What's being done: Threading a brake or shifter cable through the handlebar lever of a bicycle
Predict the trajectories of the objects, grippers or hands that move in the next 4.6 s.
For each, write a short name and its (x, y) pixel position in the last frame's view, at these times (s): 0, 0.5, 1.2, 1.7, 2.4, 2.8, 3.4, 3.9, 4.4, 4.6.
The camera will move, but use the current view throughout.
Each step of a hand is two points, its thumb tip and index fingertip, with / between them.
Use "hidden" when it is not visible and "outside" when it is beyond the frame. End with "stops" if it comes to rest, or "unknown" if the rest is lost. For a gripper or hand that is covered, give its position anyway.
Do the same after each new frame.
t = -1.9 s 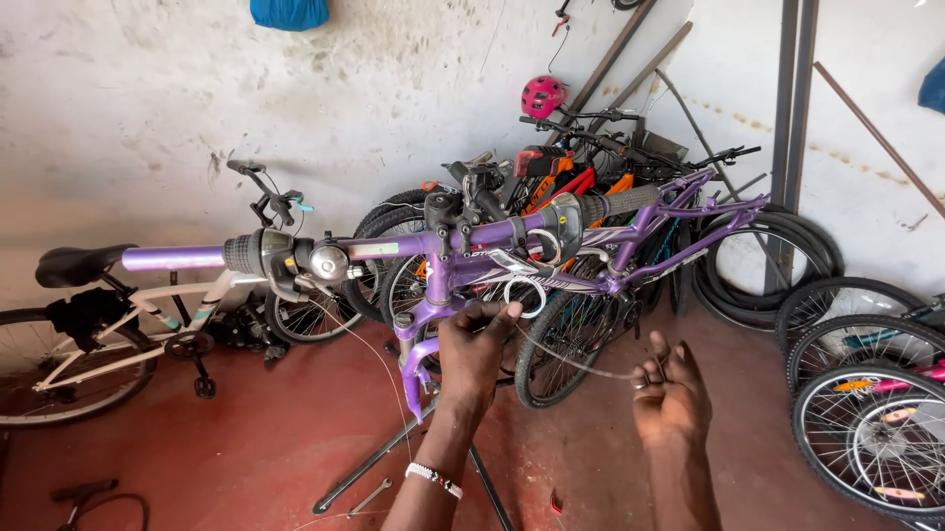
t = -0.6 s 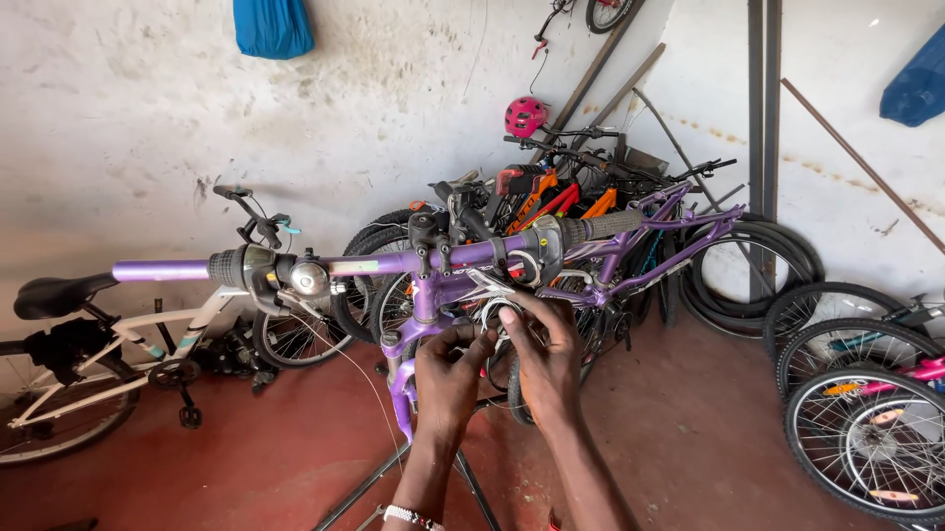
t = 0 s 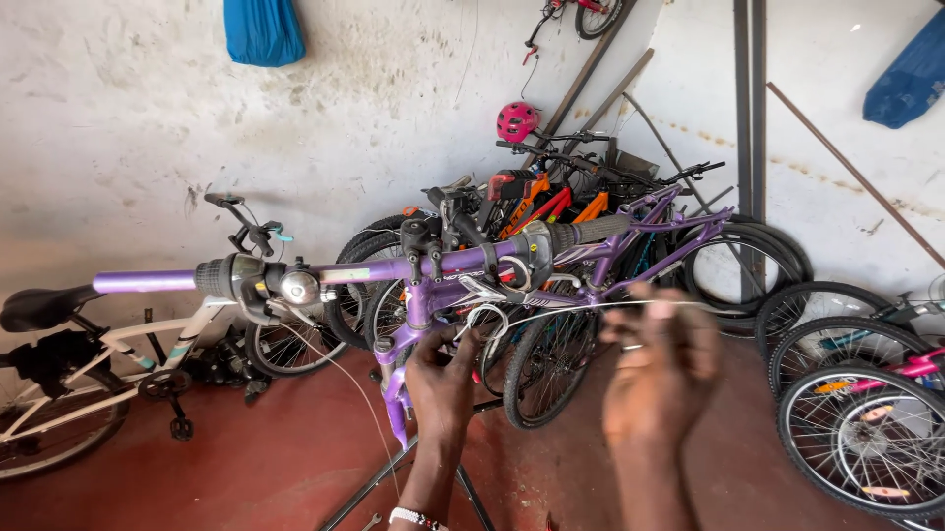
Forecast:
coiled silver cable: (487, 322) (483, 320) (476, 320) (472, 319) (474, 328) (480, 334) (486, 344) (477, 339) stops
left hand: (471, 332)/(472, 336) (472, 330)/(475, 317) (470, 325)/(471, 320) (468, 328)/(452, 302) (471, 333)/(471, 331) (462, 329)/(461, 327) (327, 309)/(338, 318) (206, 350)/(211, 350) (414, 330)/(408, 315) (455, 327)/(449, 328)
right hand: (657, 310)/(664, 303) (649, 301)/(637, 281) (524, 327)/(515, 316) (487, 336)/(481, 324) (489, 340)/(485, 337) (572, 336)/(503, 336) (546, 350)/(511, 338) (499, 332)/(495, 347) (498, 320)/(485, 325) (501, 317)/(485, 327)

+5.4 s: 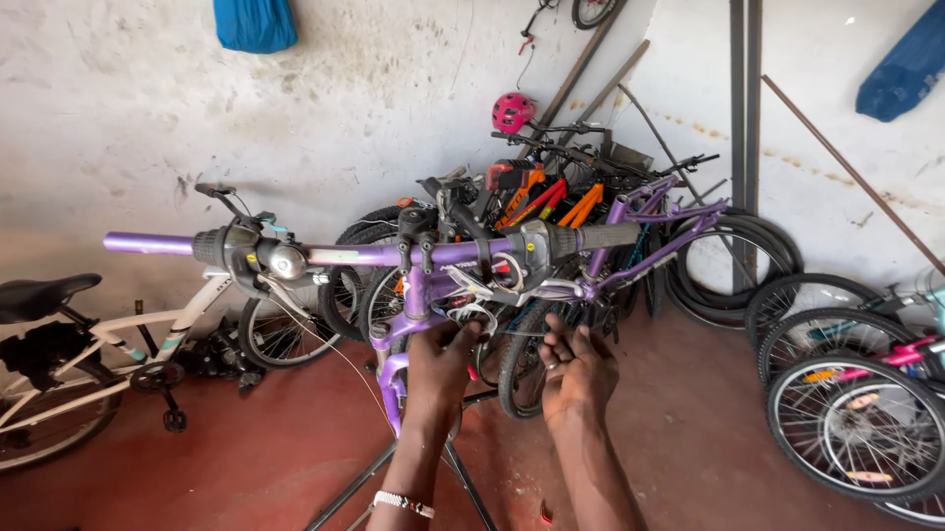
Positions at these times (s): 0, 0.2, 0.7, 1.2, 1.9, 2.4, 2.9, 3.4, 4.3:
coiled silver cable: (475, 320) (476, 326) (469, 328) (475, 325) (474, 322) (466, 326) (462, 330) (464, 328) (438, 332)
left hand: (478, 326)/(482, 335) (481, 328)/(473, 321) (477, 331)/(459, 321) (468, 330)/(445, 322) (466, 331)/(467, 334) (460, 330)/(452, 318) (457, 341)/(461, 323) (457, 333)/(449, 324) (441, 336)/(395, 294)
right hand: (577, 325)/(577, 335) (575, 325)/(576, 320) (496, 342)/(493, 309) (505, 342)/(509, 333) (601, 348)/(600, 333) (561, 364)/(553, 335) (455, 350)/(478, 334) (540, 343)/(543, 325) (444, 320)/(440, 316)

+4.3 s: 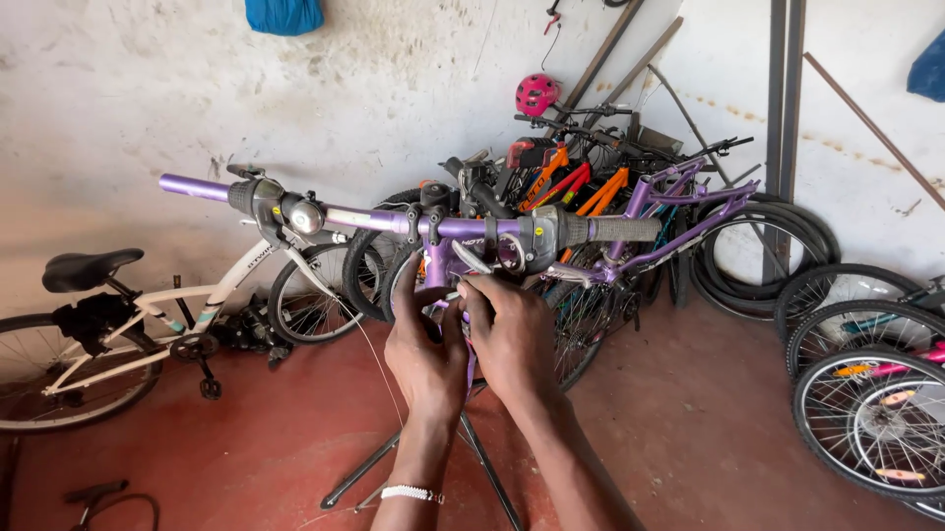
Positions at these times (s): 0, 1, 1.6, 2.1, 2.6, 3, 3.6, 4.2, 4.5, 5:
coiled silver cable: (455, 296) (475, 299) (475, 303) (482, 305) (484, 307) (486, 302) (483, 300) (485, 299) (481, 300) (476, 305)
left hand: (458, 300)/(414, 258) (469, 302)/(470, 310) (463, 301)/(463, 330) (481, 311)/(479, 318) (489, 314)/(486, 320) (497, 311)/(494, 315) (486, 306)/(481, 314) (489, 303)/(482, 312) (484, 297)/(477, 307) (485, 308)/(480, 308)
right hand: (461, 284)/(457, 282) (492, 300)/(502, 292) (478, 343)/(478, 345) (508, 371)/(503, 368) (516, 311)/(512, 302) (490, 312)/(498, 307) (492, 303)/(499, 299) (503, 306)/(507, 306) (506, 315)/(510, 315) (508, 307)/(504, 299)

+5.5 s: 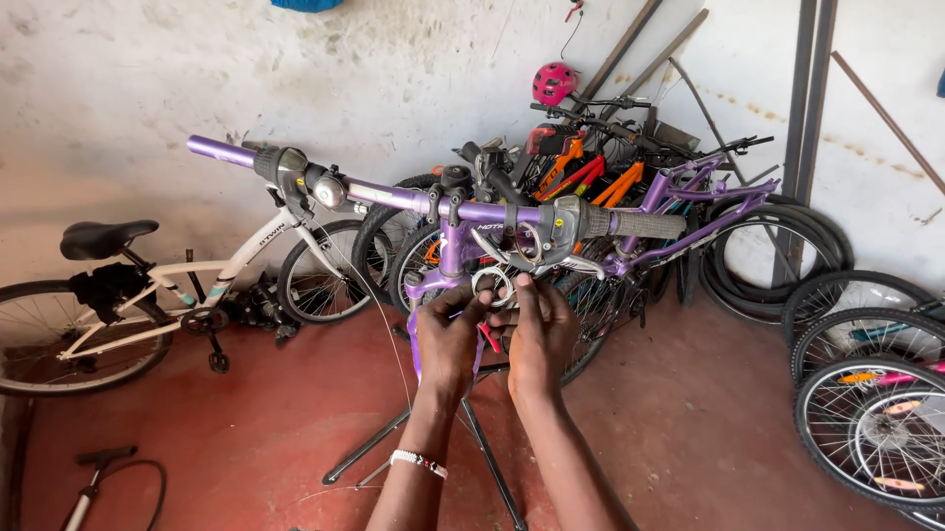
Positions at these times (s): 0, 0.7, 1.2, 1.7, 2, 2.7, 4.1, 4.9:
coiled silver cable: (492, 286) (492, 288) (488, 288) (492, 285) (517, 273) (517, 252) stops
long thin steel cable: (393, 342) (393, 342) (393, 342) (393, 342) (392, 331) (387, 318) (440, 338) (439, 306)
black folding multi-tool: hidden hidden hidden hidden hidden hidden (475, 341) (413, 381)
left hand: (498, 294)/(498, 288) (487, 297)/(483, 289) (489, 301)/(488, 294) (491, 293)/(485, 296) (356, 270)/(358, 291) (365, 277)/(379, 283) (412, 310)/(422, 303) (365, 306)/(401, 315)
right hand: (521, 286)/(519, 286) (509, 285)/(500, 275) (495, 288)/(501, 277) (496, 281)/(504, 275) (527, 264)/(533, 260) (398, 324)/(389, 323) (461, 364)/(447, 321) (488, 326)/(475, 312)

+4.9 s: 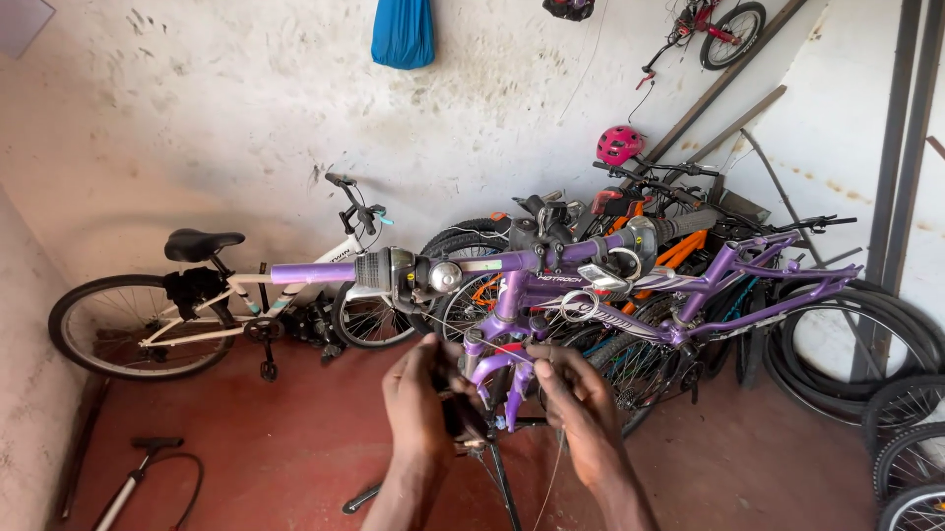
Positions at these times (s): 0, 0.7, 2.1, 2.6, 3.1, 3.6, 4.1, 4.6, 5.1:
long thin steel cable: (495, 347) (466, 317) (467, 322) (431, 320) (452, 328) (450, 326) (447, 327) (446, 321) (452, 319)
black folding multi-tool: (464, 417) (414, 402) (417, 419) (414, 427) (430, 425) (433, 419) (439, 426) (426, 428) (433, 416)
left hand: (429, 338)/(460, 351) (431, 319)/(448, 335) (434, 332)/(452, 337) (435, 345)/(444, 351) (438, 330)/(461, 334) (437, 329)/(451, 329) (436, 340)/(445, 336) (431, 338)/(448, 351) (434, 335)/(452, 324)
right hand: (543, 374)/(531, 358) (501, 317)/(502, 331) (513, 329)/(496, 329) (429, 337)/(424, 316) (470, 322)/(472, 324) (448, 358)/(455, 361) (455, 336)/(450, 337) (473, 330)/(456, 323) (466, 324)/(458, 316)

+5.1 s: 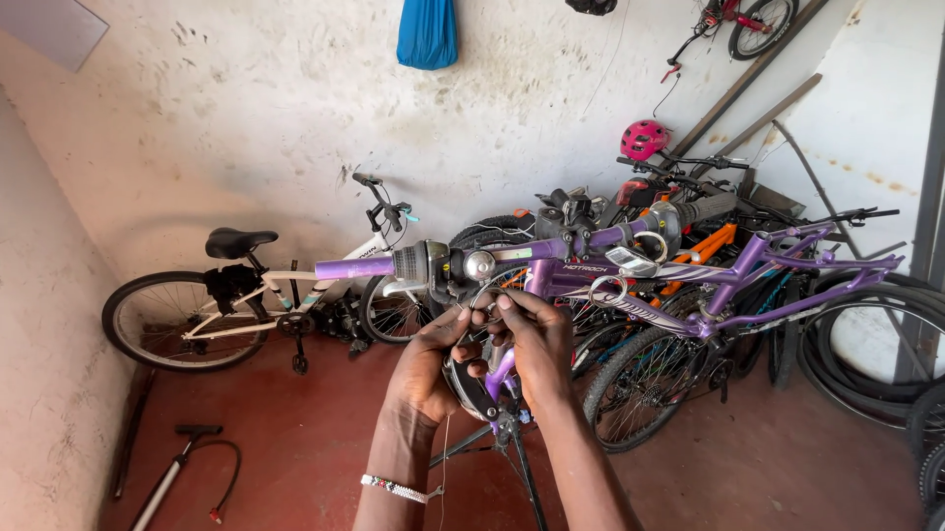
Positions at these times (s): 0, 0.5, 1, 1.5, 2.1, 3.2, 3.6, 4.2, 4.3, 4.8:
long thin steel cable: (484, 299) (486, 305) (483, 299) (489, 302) (470, 312) (490, 311) (491, 309) (491, 308) (491, 312) (490, 304)
black folding multi-tool: (468, 388) (474, 383) (481, 377) (477, 378) (471, 386) (474, 389) (484, 389) (491, 377) (488, 373) (482, 370)
right hand: (498, 303)/(491, 296) (500, 286)/(493, 297) (514, 327)/(487, 353) (522, 293)/(508, 300) (475, 299)/(484, 296) (504, 302)/(504, 309) (506, 292)/(501, 301) (544, 379)/(540, 399) (556, 343)/(545, 365) (511, 293)/(518, 286)

